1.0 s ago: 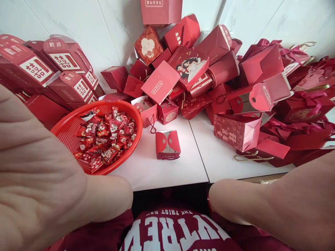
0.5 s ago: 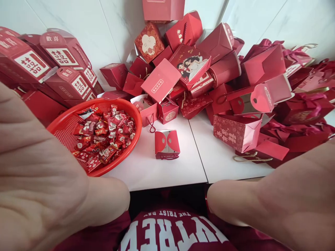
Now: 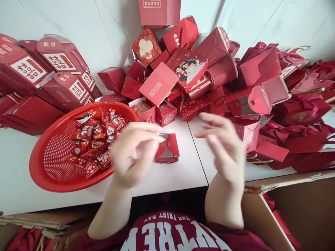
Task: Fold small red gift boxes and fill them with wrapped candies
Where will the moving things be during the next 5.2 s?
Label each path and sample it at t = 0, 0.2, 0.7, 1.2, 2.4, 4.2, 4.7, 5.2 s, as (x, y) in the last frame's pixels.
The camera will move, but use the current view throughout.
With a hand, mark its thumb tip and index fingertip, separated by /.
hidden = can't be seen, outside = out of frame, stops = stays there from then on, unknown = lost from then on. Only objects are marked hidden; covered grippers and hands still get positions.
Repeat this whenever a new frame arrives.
red and white wrapped candy: hidden hidden hidden hidden hidden hidden (96, 158) (155, 130)
right hand: (207, 137)/(192, 135) (172, 147)/(167, 144) (169, 155)/(164, 135) (168, 152)/(172, 142) (188, 139)/(179, 126) (108, 157)/(100, 160) (97, 158)/(95, 161) (159, 133)/(155, 131)

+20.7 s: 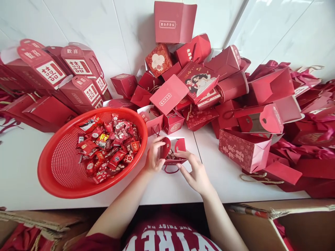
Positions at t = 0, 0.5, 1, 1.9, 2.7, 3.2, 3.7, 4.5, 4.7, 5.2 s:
small dark red gift box with cord handle: (173, 151) (172, 152) (172, 157) (175, 157) (173, 159) (173, 163) (173, 159) (178, 162) (186, 160) (33, 44)
left hand: (164, 161)/(165, 143) (168, 154)/(168, 145) (162, 153)/(174, 146) (170, 156)/(163, 149) (167, 157)/(166, 155) (169, 154)/(178, 146) (178, 175)/(178, 147) (175, 175)/(178, 153) (180, 172)/(183, 150) (38, 40)/(41, 40)
right hand: (178, 165)/(177, 157) (180, 152)/(187, 137) (175, 157)/(173, 149) (183, 154)/(187, 140) (175, 159)/(177, 143) (181, 155)/(173, 152) (186, 157)/(178, 153) (189, 158)/(181, 155) (205, 159)/(198, 149) (199, 155)/(196, 150)

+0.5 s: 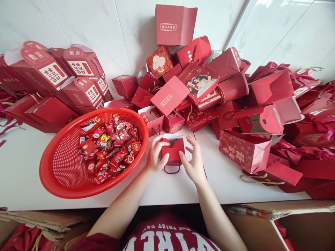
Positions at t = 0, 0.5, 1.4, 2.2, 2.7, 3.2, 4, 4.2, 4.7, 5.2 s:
small dark red gift box with cord handle: (173, 152) (173, 157) (176, 157) (174, 159) (173, 163) (174, 160) (179, 162) (187, 160) (55, 50) (46, 66)
left hand: (169, 154)/(169, 145) (163, 153)/(174, 147) (170, 156)/(164, 149) (168, 158)/(167, 155) (170, 155)/(179, 146) (179, 175)/(179, 147) (176, 175)/(178, 153) (181, 173)/(184, 150) (43, 42)/(45, 42) (72, 73)/(33, 56)
right hand: (181, 152)/(187, 137) (176, 157)/(173, 150) (184, 155)/(187, 141) (176, 159)/(178, 143) (182, 156)/(174, 152) (186, 157)/(179, 154) (190, 158)/(182, 155) (206, 159)/(198, 150) (199, 155)/(197, 150) (184, 157)/(185, 152)

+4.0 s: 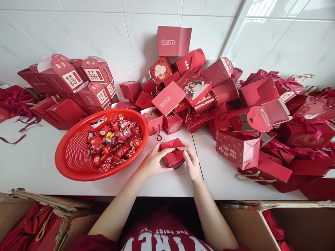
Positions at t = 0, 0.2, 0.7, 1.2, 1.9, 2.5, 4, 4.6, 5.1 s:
small dark red gift box with cord handle: (173, 153) (179, 150) (86, 61) (71, 72) (81, 73) (77, 74) (79, 77) stops
red floral gift box with gold characters: (237, 149) (237, 149) (237, 149) (237, 149) (237, 149) (237, 149) (190, 149) (173, 165) (163, 145)
left hand: (172, 168)/(174, 148) (176, 164)/(178, 144) (74, 56)/(73, 55) (88, 78)/(59, 65) (104, 89)/(75, 63) (110, 85)/(90, 66) (173, 161)/(175, 144) (166, 158)/(163, 161) (154, 153)/(162, 141)
right hand: (184, 152)/(177, 150) (198, 152)/(192, 145) (193, 150)/(192, 146) (180, 153)/(181, 148) (178, 151)/(179, 148) (177, 151)/(177, 146) (209, 145)/(198, 145) (170, 153)/(168, 153) (186, 153)/(182, 146)

